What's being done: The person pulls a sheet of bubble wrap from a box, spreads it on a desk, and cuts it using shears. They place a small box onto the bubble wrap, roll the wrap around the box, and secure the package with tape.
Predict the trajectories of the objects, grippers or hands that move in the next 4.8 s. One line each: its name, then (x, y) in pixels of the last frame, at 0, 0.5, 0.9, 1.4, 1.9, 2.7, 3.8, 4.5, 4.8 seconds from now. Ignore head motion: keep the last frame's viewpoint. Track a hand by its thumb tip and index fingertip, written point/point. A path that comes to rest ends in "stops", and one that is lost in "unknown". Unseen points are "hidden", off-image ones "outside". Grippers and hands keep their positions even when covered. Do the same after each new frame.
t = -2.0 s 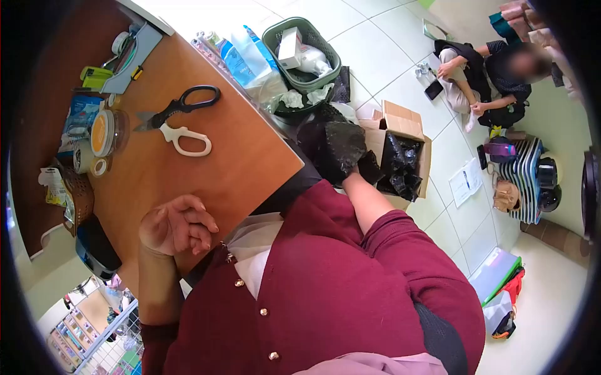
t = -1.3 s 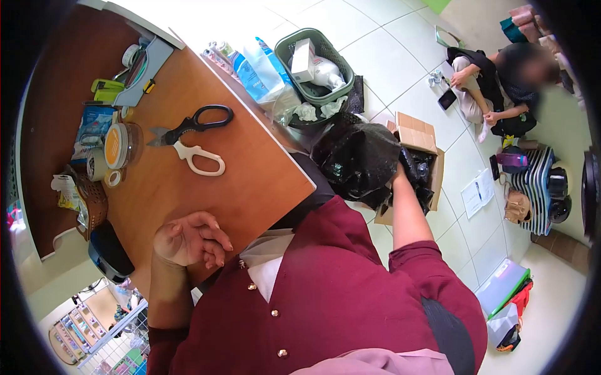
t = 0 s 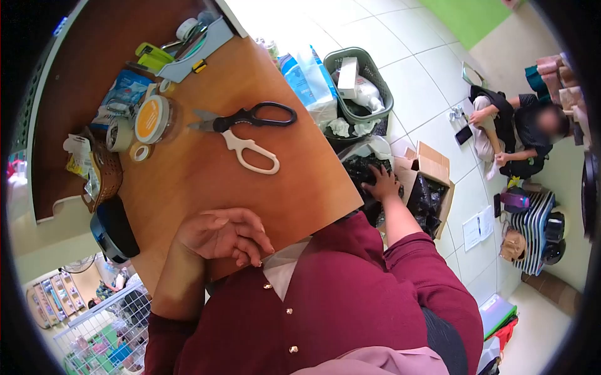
black bubble wrap sheet: hidden hidden (399, 180) (401, 177) (377, 176) (467, 138) (225, 165) (297, 161) (291, 120)
crumpled black plastic wrapping: (364, 176) (366, 185) (385, 212) (394, 217) (384, 211) (386, 216) stops
right hand: (365, 185)/(375, 162) (382, 192)/(385, 183) (408, 184)/(413, 175) (440, 177)/(442, 175) (392, 182)/(400, 177) (470, 169)/(476, 155) (385, 180)/(385, 126) (528, 125)/(532, 104) (562, 204)/(581, 192)

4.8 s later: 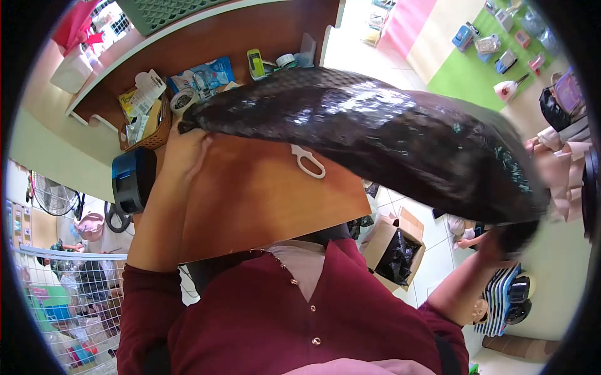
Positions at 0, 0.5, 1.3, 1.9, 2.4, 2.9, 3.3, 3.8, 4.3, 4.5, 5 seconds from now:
black bubble wrap sheet: (376, 136) (291, 187) (272, 206) (254, 170) (238, 193) (269, 171) (257, 184) (269, 192) (262, 207) (262, 202) (264, 208)
black and white shears: (307, 161) (307, 161) (307, 161) (307, 161) (307, 161) (307, 161) (307, 161) (307, 161) (307, 161) (307, 161) (287, 140)
left hand: (204, 125)/(205, 107) (154, 181)/(158, 168) (228, 236)/(251, 230) (168, 249)/(171, 220) (185, 236)/(188, 217) (199, 263)/(224, 215) (198, 220)/(187, 200) (245, 255)/(250, 199) (225, 232)/(218, 194) (257, 227)/(251, 187) (252, 216)/(246, 184)
right hand: (506, 215)/(522, 207) (373, 264)/(383, 218) (339, 185)/(337, 161) (394, 126)/(399, 130) (324, 242)/(313, 235) (361, 148)/(364, 116) (346, 224)/(341, 203) (394, 198)/(418, 164) (372, 149)/(381, 164) (341, 146)/(345, 139) (292, 155)/(310, 146)

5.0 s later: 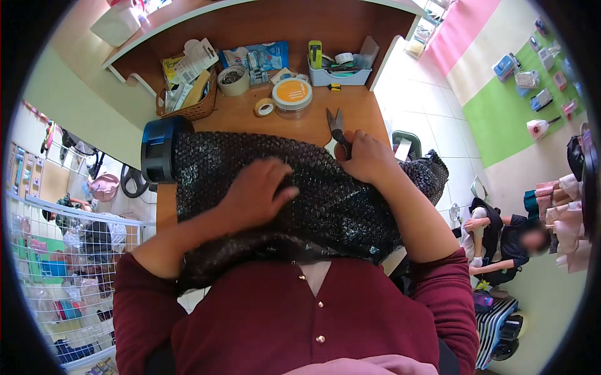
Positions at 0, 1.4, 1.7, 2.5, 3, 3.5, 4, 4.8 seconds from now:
black bubble wrap sheet: (305, 202) (307, 188) (327, 186) (316, 182) (313, 179) (314, 172) (329, 178) (345, 185)
black and white shears: (339, 138) (408, 184) (413, 191) (446, 249) (408, 287) (429, 227) (465, 241) (471, 224)
left hand: (292, 208)/(289, 174) (329, 206)/(337, 165) (334, 181)/(334, 147) (355, 248)/(382, 250) (353, 251)/(365, 242) (364, 235)/(388, 203) (293, 218)/(317, 204) (295, 246)/(316, 253)
right hand: (341, 154)/(358, 148) (393, 201)/(411, 176) (398, 206)/(415, 178) (439, 256)/(445, 234) (386, 297)/(389, 292) (416, 208)/(412, 208) (439, 233)/(450, 219) (455, 203)/(453, 196)

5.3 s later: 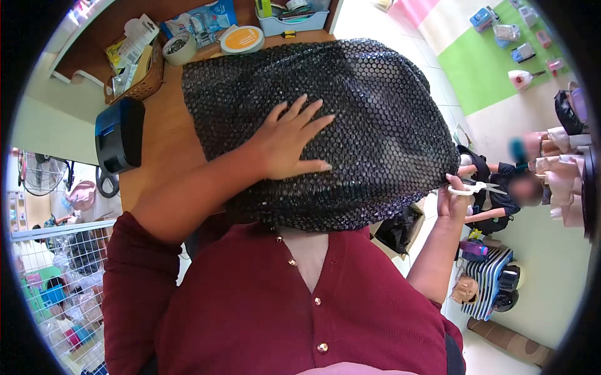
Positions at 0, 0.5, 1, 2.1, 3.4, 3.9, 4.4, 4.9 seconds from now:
black and white shears: (473, 187) (425, 232) (410, 232) (405, 237) (404, 234) (402, 225) (400, 221) (396, 221)
left hand: (324, 166)/(329, 116) (305, 157)/(321, 105) (294, 162)/(311, 109) (288, 215)/(328, 192) (306, 206)/(324, 180) (335, 212)/(364, 196) unknown
right hand: (448, 175)/(455, 166) (436, 248)/(417, 238) (419, 254)/(398, 239) (415, 264)/(387, 245) (413, 256)/(393, 249) (411, 247)/(393, 241) (408, 243)/(396, 241) (404, 243)/(389, 241)

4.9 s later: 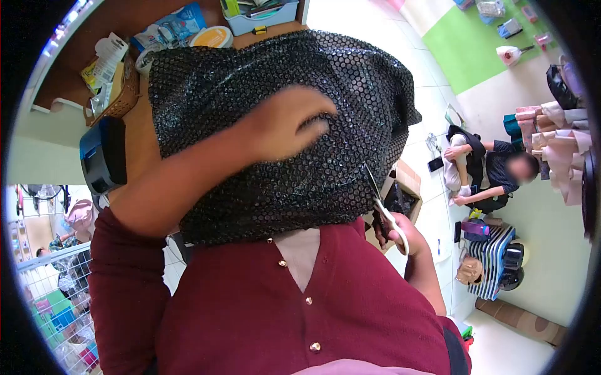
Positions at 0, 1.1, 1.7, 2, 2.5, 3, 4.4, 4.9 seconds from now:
black bubble wrap sheet: (286, 136) hidden (289, 145) (288, 118) (287, 119) (288, 119) (279, 121) (279, 120)
black and white shears: (384, 211) (383, 211) (387, 207) (387, 203) (384, 202) (379, 204) (377, 189) (375, 173)
right hand: (393, 234)/(379, 232) (392, 233)/(378, 237) (398, 227)/(374, 229) (403, 223)/(373, 224) (407, 222)/(374, 230) (393, 228)/(372, 232) (383, 206)/(378, 212) (380, 189)/(377, 198)

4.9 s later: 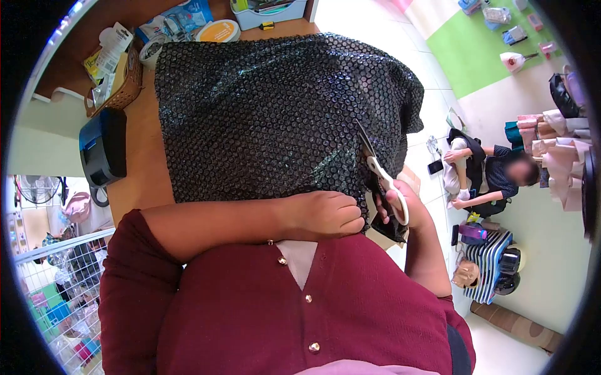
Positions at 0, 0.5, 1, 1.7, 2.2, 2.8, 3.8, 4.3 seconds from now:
black bubble wrap sheet: (286, 117) (285, 118) (285, 117) (282, 117) (280, 117) (274, 115) (267, 113) (266, 115)
black and white shears: (380, 174) (377, 166) (377, 155) (376, 141) (369, 127) (361, 111) (354, 91) (350, 92)
right hand: (385, 190)/(381, 199) (381, 179)/(378, 194) (383, 168)/(378, 185) (383, 148)/(379, 170) (374, 134)/(371, 159) (365, 111)/(364, 145) (355, 89)/(361, 123) (352, 91)/(357, 124)

